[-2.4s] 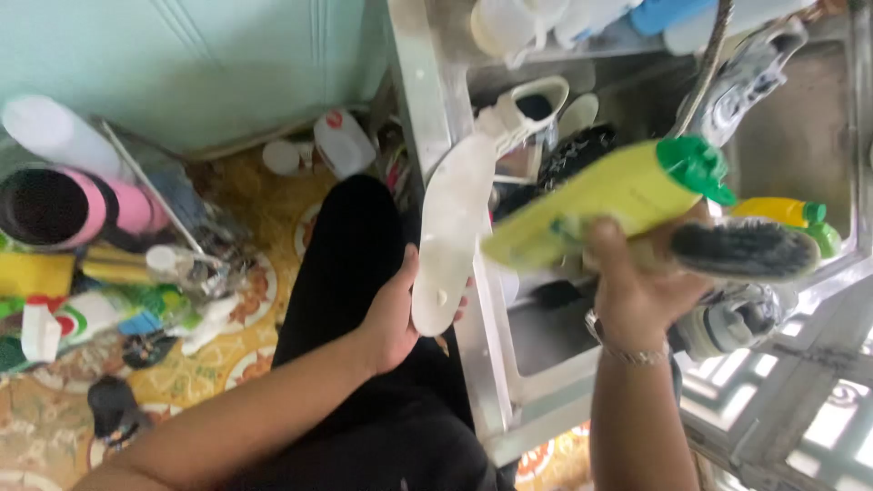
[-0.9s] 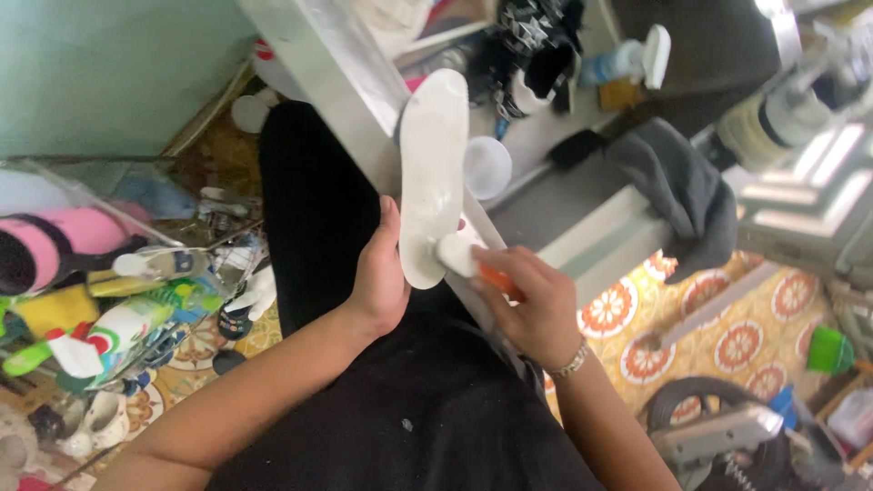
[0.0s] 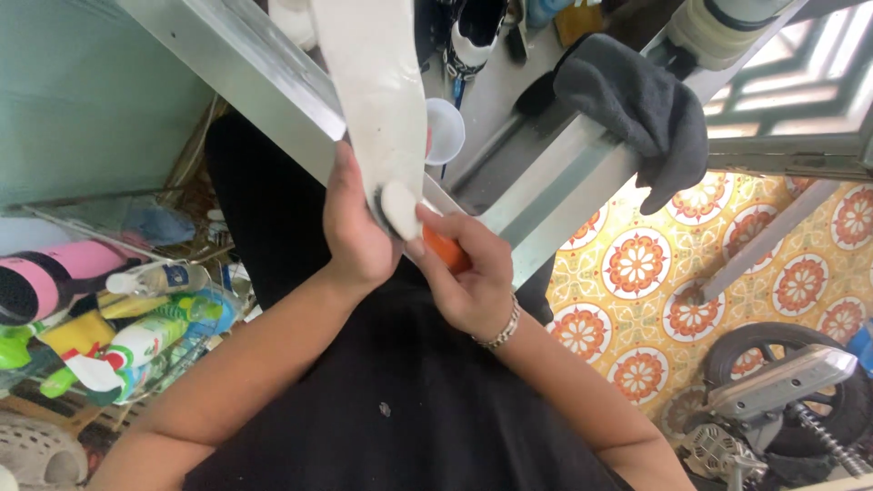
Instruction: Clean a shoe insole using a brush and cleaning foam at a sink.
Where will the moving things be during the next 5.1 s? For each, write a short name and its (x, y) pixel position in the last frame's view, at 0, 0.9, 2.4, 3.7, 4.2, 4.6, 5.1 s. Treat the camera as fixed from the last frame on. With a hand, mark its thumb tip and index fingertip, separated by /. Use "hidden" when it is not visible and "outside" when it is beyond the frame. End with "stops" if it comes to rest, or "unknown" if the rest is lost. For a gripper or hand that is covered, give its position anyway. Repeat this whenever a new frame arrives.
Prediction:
white shoe insole: (378, 89) (399, 66) (401, 192) (409, 215) (409, 214) (397, 223) (390, 228)
small orange and white brush: (420, 229) (417, 233) (420, 210) (424, 200) (408, 225) (443, 186) (426, 201)
left hand: (335, 150)/(392, 111) (346, 157)/(413, 113) (350, 198)/(402, 199) (359, 213)/(406, 222) (355, 213)/(401, 228) (345, 222)/(390, 206) (329, 227)/(374, 230)
right hand: (420, 235)/(428, 204) (424, 236)/(438, 212) (419, 222)/(422, 196) (432, 204)/(425, 186) (405, 254)/(396, 230) (435, 201)/(438, 180) (409, 223)/(412, 201)

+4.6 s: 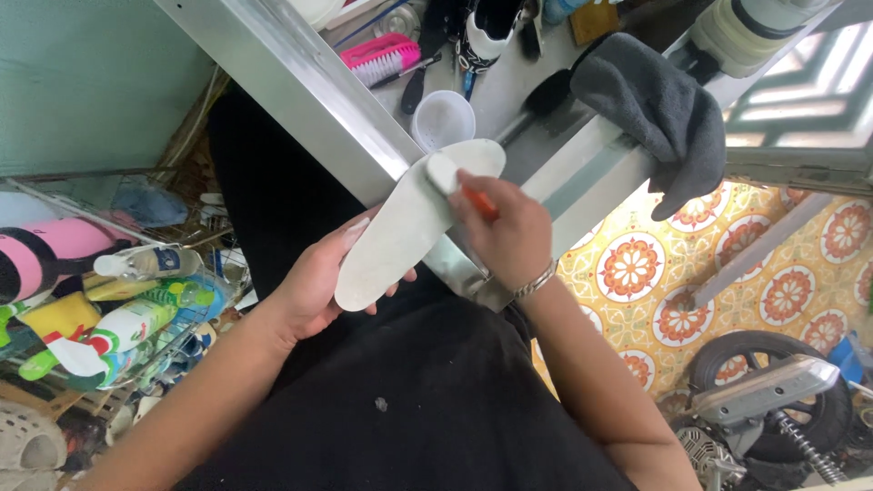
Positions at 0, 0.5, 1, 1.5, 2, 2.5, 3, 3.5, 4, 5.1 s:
white shoe insole: (413, 222) (405, 227) (373, 244) (369, 254) (368, 255) (372, 251) (376, 252) (382, 247) (360, 206) (384, 203)
small orange and white brush: (461, 188) (443, 202) (418, 226) (469, 195) (406, 233) (442, 198) (409, 251) (431, 233) (459, 133) (431, 160)
left hand: (362, 219)/(407, 205) (345, 223)/(389, 228) (309, 240)/(358, 240) (307, 251)/(355, 251) (308, 248)/(357, 253) (311, 251)/(358, 254) (314, 248)/(363, 257) (316, 244)/(368, 258) (286, 217)/(358, 217) (330, 208)/(384, 221)
right hand: (452, 202)/(457, 181) (426, 223)/(430, 201) (427, 223)/(433, 207) (452, 210)/(461, 191) (414, 237)/(415, 212) (426, 213)/(432, 192) (418, 255)/(421, 233) (431, 238)/(438, 220) (465, 143)/(468, 137) (426, 168)/(434, 150)

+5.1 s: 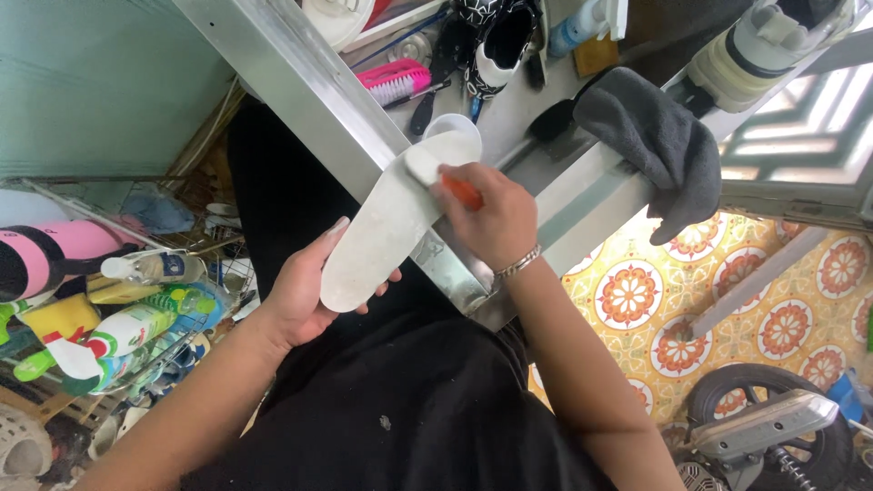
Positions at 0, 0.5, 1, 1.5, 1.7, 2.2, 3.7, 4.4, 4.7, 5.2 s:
white shoe insole: (394, 218) (398, 216) (399, 217) (395, 223) (401, 219) (405, 201) (374, 64) (401, 82) (399, 86) (385, 89)
small orange and white brush: (442, 179) (421, 183) (393, 214) (460, 170) (438, 204) (392, 276) (446, 239) (453, 215) (445, 218) (453, 235)
left hand: (342, 221)/(393, 235) (341, 218)/(391, 236) (338, 216)/(387, 234) (344, 224)/(392, 239) (343, 224)/(392, 240) (342, 221)/(390, 223) (338, 151)/(415, 121) (366, 174)/(427, 147) (367, 183)/(419, 149) (351, 190)/(419, 149)
right hand: (436, 186)/(445, 170) (417, 197)/(421, 181) (395, 230)/(398, 211) (452, 179)/(461, 167) (435, 217)/(443, 198) (390, 292)/(392, 265) (443, 247)/(456, 231) (447, 230)/(461, 215) (445, 233)/(455, 207) (442, 244)/(461, 227)

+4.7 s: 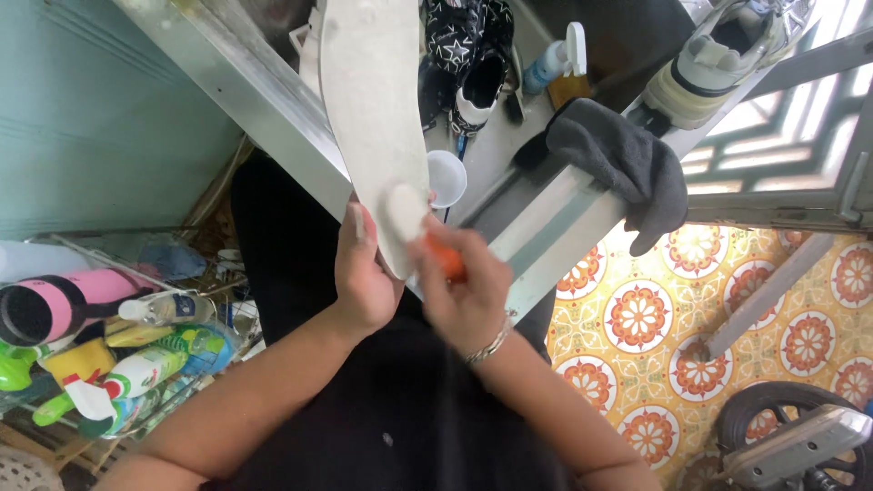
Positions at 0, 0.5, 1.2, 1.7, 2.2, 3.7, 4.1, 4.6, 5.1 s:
white shoe insole: (374, 123) (360, 126) (388, 135) (383, 143) (370, 135) (377, 198) (388, 226) stops
small orange and white brush: (424, 235) (434, 250) (421, 258) (435, 261) (414, 280) (441, 266) (401, 266) (394, 261) (373, 292)
left hand: (350, 207)/(398, 176) (334, 213)/(397, 176) (343, 215)/(408, 194) (341, 217)/(407, 192) (323, 200)/(398, 179) (344, 219)/(393, 209) (344, 248)/(387, 245) (341, 246)/(384, 248) (340, 248)/(383, 251)
right hand: (425, 249)/(432, 224) (425, 259)/(441, 243) (418, 271)/(432, 248) (428, 270)/(444, 254) (409, 291)/(423, 271) (434, 275)/(449, 259) (401, 276)/(407, 262) (403, 267)/(392, 252) (386, 304)/(379, 291)

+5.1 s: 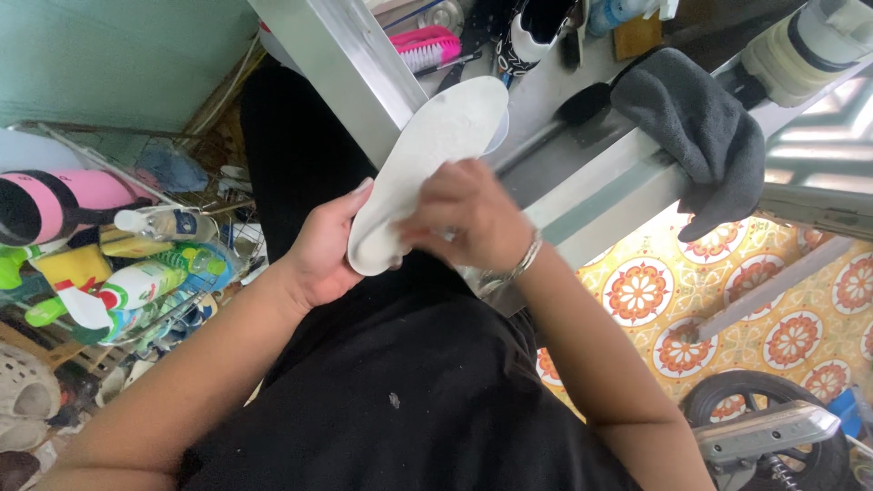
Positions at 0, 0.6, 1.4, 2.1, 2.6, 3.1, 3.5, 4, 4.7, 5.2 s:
white shoe insole: (420, 172) (423, 176) (371, 220) (366, 226) (366, 227) (369, 229) (365, 233) (382, 212) (411, 188) (417, 190)
small orange and white brush: (400, 235) (377, 245) (478, 149) (441, 172) (492, 156) (446, 186) (452, 159) (415, 181) (446, 162) (426, 171)
left hand: (367, 181)/(412, 192) (362, 180)/(402, 193) (316, 211)/(367, 224) (310, 223)/(359, 222) (311, 227)/(359, 230) (312, 226)/(362, 221) (316, 228)/(369, 229) (332, 209)/(382, 217) (351, 193)/(400, 208) (355, 200)/(394, 192)
right hand: (411, 249)/(408, 235) (393, 253)/(378, 238) (469, 149)/(482, 141) (430, 179)/(444, 172) (481, 157)/(493, 152) (441, 191)/(451, 177) (441, 162)/(454, 152) (411, 190)/(424, 182) (438, 166)/(451, 158) (420, 181)/(433, 167)

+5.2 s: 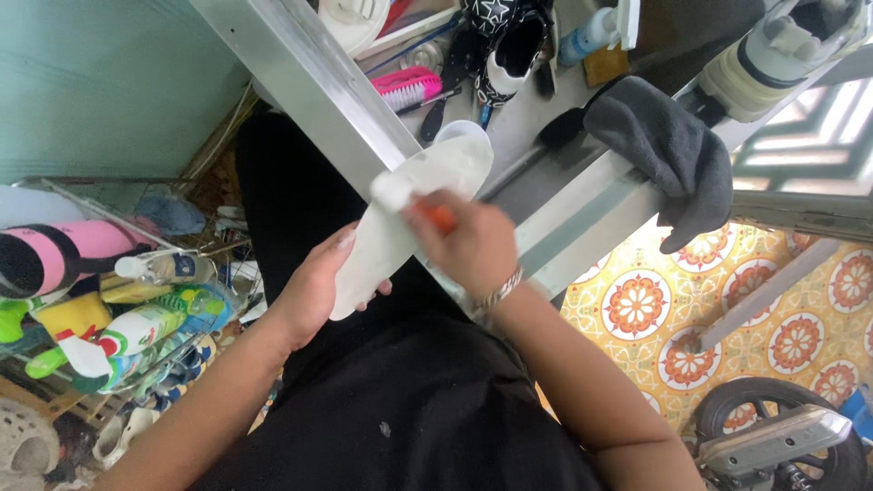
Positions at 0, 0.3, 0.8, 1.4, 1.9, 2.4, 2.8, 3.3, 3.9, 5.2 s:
white shoe insole: (406, 222) (402, 224) (406, 226) (414, 220) (403, 169) (396, 94) (415, 79) (390, 79) (512, 108) (526, 125)
small orange and white brush: (413, 205) (429, 182) (399, 230) (419, 254) (411, 247) (447, 201) (430, 221) (479, 199) (576, 77) (553, 93)
left hand: (348, 236)/(385, 225) (348, 237)/(382, 222) (350, 238)/(386, 236) (357, 234)/(397, 234) (365, 228)/(392, 204) (370, 175)/(391, 124) (375, 157)/(412, 123) (350, 141)/(399, 121) (470, 115)/(487, 113) outside
right hand: (408, 215)/(420, 201) (419, 190)/(435, 182) (397, 242)/(406, 229) (417, 265)/(425, 246) (408, 260)/(415, 242) (439, 208)/(455, 193) (422, 230)/(434, 210) (474, 211)/(485, 195) (538, 100)/(551, 92) (541, 116)/(549, 102)

